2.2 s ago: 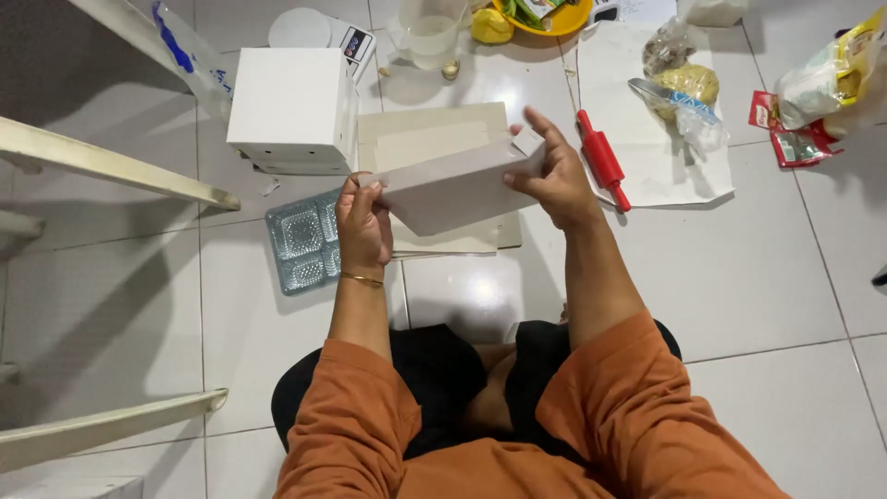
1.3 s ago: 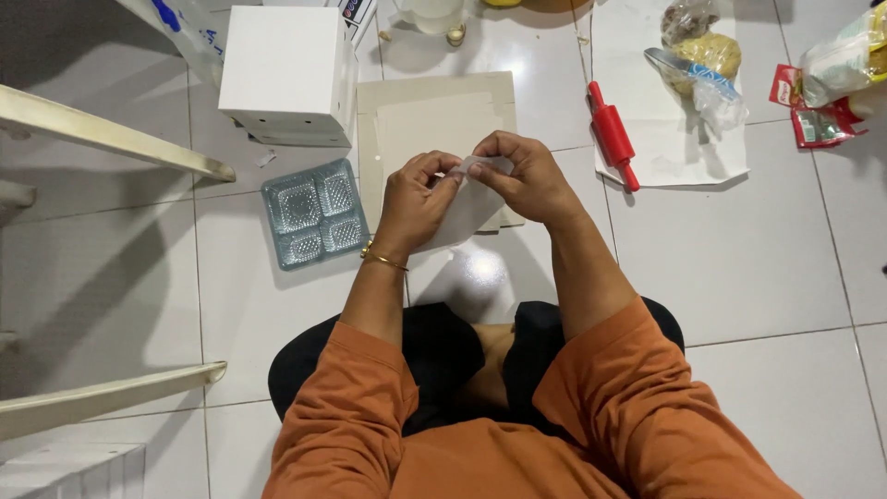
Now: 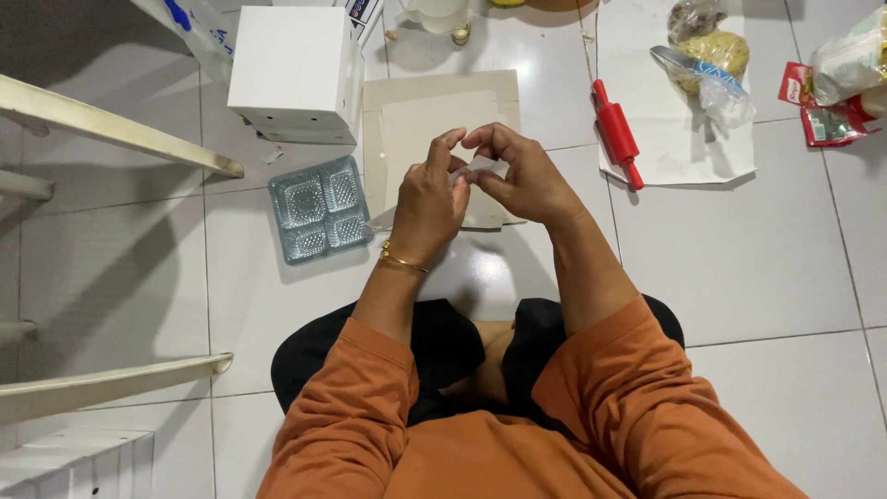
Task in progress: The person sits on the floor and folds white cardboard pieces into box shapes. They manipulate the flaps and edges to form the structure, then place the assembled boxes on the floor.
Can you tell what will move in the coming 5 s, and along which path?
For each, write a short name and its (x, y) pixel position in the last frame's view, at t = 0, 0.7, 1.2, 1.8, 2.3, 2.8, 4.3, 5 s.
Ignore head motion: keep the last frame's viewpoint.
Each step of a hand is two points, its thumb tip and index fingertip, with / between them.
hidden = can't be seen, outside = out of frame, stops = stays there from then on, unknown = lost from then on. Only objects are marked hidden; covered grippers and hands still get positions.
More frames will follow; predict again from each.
white folding cardboard box piece: (464, 187) (454, 173) (443, 134) (439, 144) (473, 137) (475, 135) (478, 153) (424, 173)
left hand: (460, 180)/(462, 130) (431, 148)/(429, 136) (432, 149)/(426, 151) (426, 154)/(422, 156) (438, 161)/(440, 166) (445, 158)/(446, 169) stops
right hand: (475, 175)/(466, 146) (461, 153)/(479, 135) (475, 173)/(445, 139) (439, 166)/(433, 162) (445, 164)/(447, 169) (448, 164)/(443, 167) (458, 149)/(451, 165) (455, 171)/(453, 158)

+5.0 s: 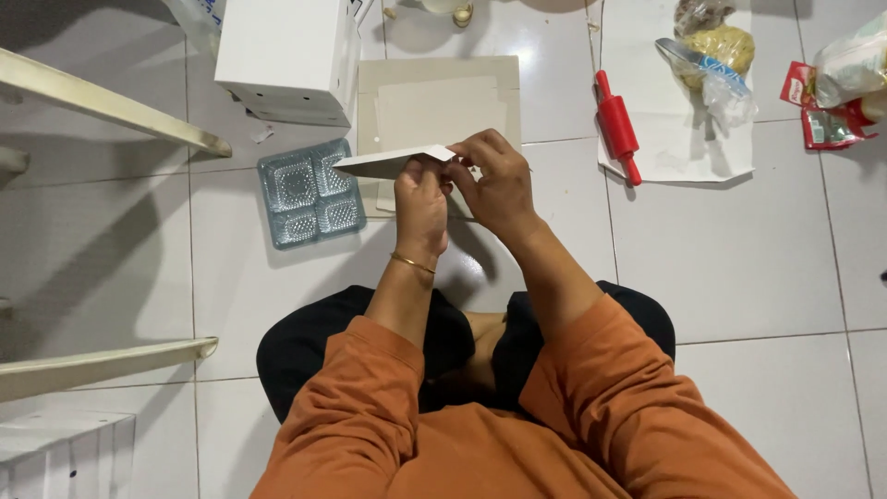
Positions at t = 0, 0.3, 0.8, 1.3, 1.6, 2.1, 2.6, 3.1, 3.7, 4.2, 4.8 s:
white folding cardboard box piece: (420, 162) (413, 156) (416, 154) (416, 157) (429, 161) (416, 125) (453, 160) (459, 182) (463, 192) (454, 152) (449, 170)
left hand: (440, 153)/(446, 158) (441, 159)/(444, 171) (440, 165)/(448, 170) (445, 172)/(450, 177) (454, 165)/(460, 177) (347, 99)/(346, 93) (435, 163)/(439, 166) (450, 155)/(450, 162) (447, 160)/(454, 157) (390, 140)/(384, 135) (458, 151)/(453, 121)
right hand: (451, 161)/(450, 149) (453, 168)/(454, 164) (453, 176)/(455, 175) (456, 179)/(459, 175) (453, 186)/(459, 136) (442, 163)/(442, 150) (464, 157)/(453, 117) (466, 166)/(462, 159) (472, 159)/(461, 154) (551, 112)/(576, 64) (483, 154)/(477, 153)

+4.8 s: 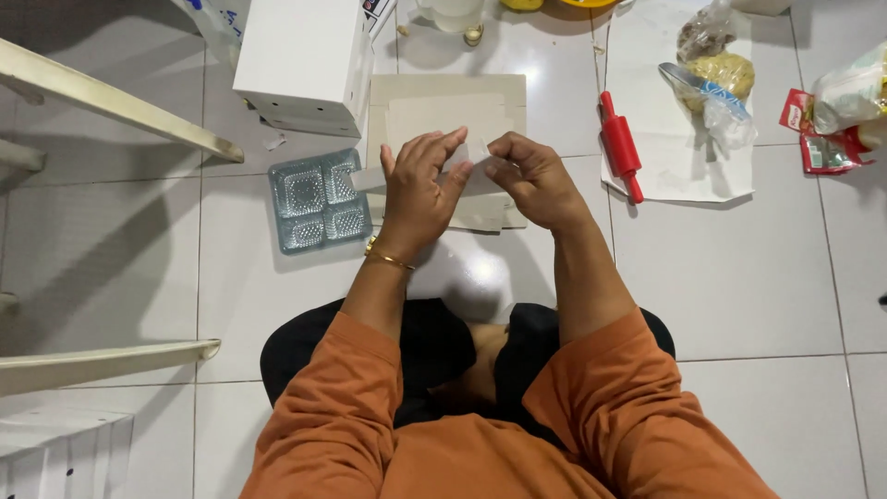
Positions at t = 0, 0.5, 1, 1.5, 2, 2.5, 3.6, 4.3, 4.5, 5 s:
white folding cardboard box piece: (457, 180) (462, 193) (467, 205) (462, 152) (442, 152) (454, 164) (436, 160) (429, 165) stops
left hand: (467, 162)/(463, 133) (464, 168)/(464, 166) (461, 171)/(471, 173) (441, 158)/(435, 152) (444, 159)/(453, 158) (458, 160)/(460, 152) (455, 158)/(458, 153) (469, 158)/(470, 159) (467, 153)/(471, 151) (476, 147)/(479, 150)
right hand: (491, 166)/(485, 164) (475, 172)/(469, 174) (478, 171)/(471, 173) (446, 175)/(462, 159) (456, 167)/(460, 153) (464, 160)/(468, 154) (474, 154)/(474, 154) (478, 148)/(481, 149) (479, 148)/(480, 149) (485, 144)/(488, 143)

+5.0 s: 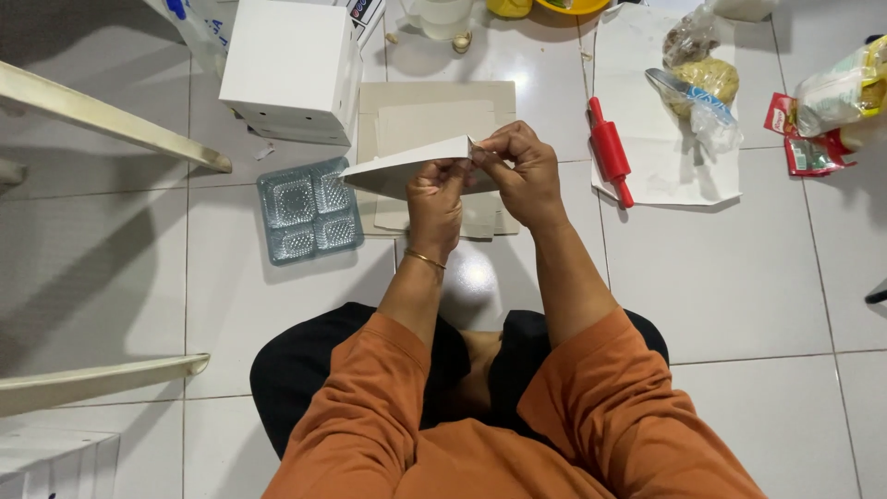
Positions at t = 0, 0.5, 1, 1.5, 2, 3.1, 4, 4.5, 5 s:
white folding cardboard box piece: (419, 169) (417, 151) (412, 158) (435, 135) (434, 126) (429, 115) (364, 119) (416, 68) (438, 74)
left hand: (466, 156)/(469, 158) (467, 160)/(475, 164) (461, 162)/(465, 163) (463, 153)/(464, 143) (453, 158)/(453, 160) (419, 121)/(431, 143) (447, 161)/(425, 145) (444, 179)/(448, 154) (443, 184)/(455, 178)
right hand: (475, 153)/(478, 151) (476, 158)/(483, 151) (475, 161)/(476, 158) (471, 154)/(472, 155) (464, 160)/(460, 137) (476, 151)/(470, 138) (451, 166)/(445, 171) (438, 176)/(453, 165) (462, 161)/(461, 171)

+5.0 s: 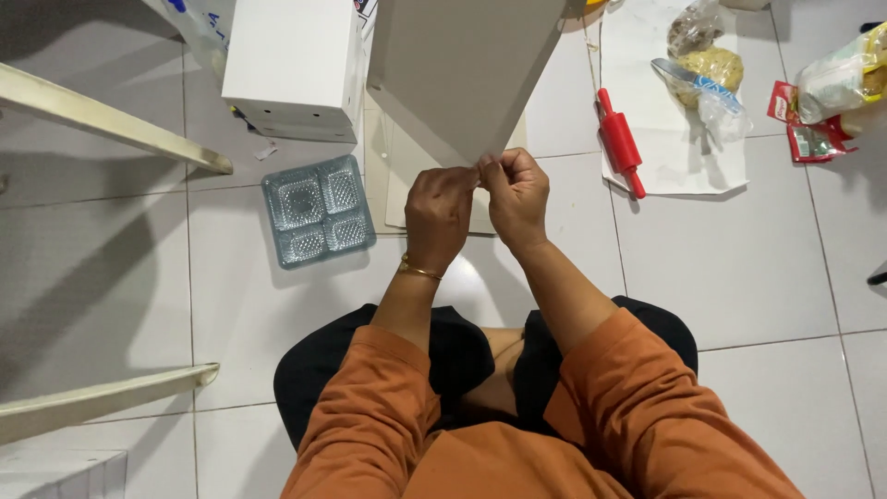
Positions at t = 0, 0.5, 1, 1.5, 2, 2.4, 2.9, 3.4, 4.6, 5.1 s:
white folding cardboard box piece: (460, 67) (465, 105) (434, 122) (415, 144) (411, 145) (418, 134) (407, 147) (401, 139) (456, 163) (427, 155)
left hand: (465, 180)/(479, 174) (454, 178)/(451, 180) (477, 189)/(475, 179) (469, 188)/(460, 175) (473, 192)/(462, 175) (467, 187)/(458, 179) (468, 184)/(459, 178) (457, 174)/(445, 160) (442, 161)/(446, 162) (449, 161)/(446, 163)
right hand: (485, 156)/(484, 167) (473, 170)/(473, 181) (481, 188)/(485, 192) (478, 180)/(481, 184) (476, 177)/(482, 182) (476, 179)/(476, 185) (477, 180)/(477, 184) (476, 182)/(476, 182) (465, 167)/(464, 160) (466, 160)/(470, 158)

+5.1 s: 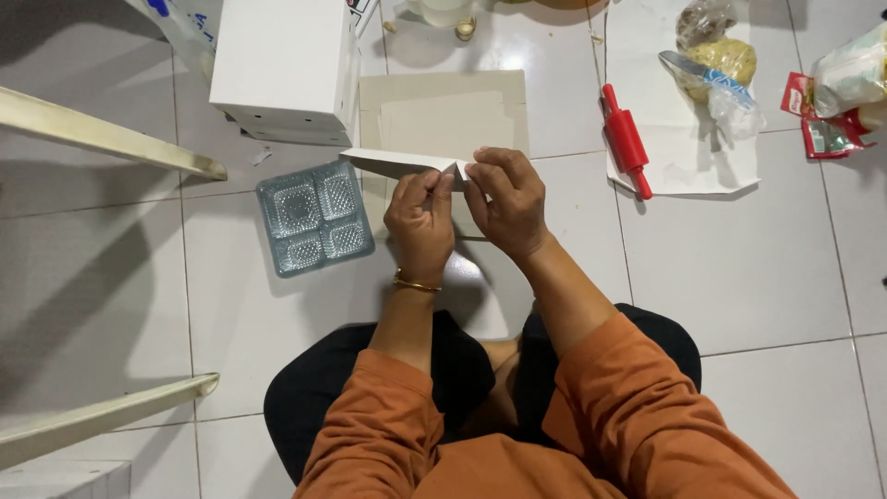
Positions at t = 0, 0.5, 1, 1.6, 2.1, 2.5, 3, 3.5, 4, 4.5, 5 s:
white folding cardboard box piece: (425, 169) (422, 176) (419, 178) (425, 194) (422, 179) (415, 190) (407, 187) (404, 171) (427, 160) (432, 137) (426, 145)
left hand: (448, 176)/(445, 177) (444, 183)/(445, 185) (457, 181)/(458, 183) (467, 175)/(470, 173) (461, 174)/(459, 178) (458, 174)/(458, 177) (452, 179)/(459, 186) (453, 186)/(461, 196) (459, 179)/(465, 183) (453, 171)/(445, 171) (445, 175)/(419, 173)
right hand: (466, 174)/(469, 171) (462, 175)/(464, 176) (472, 168)/(468, 168) (473, 168)/(471, 169) (471, 168)/(470, 169) (467, 170)/(467, 171) (472, 175)/(474, 172) (467, 181)/(470, 178) (465, 186)/(472, 186) (459, 178)/(459, 184) (452, 182)/(461, 197)

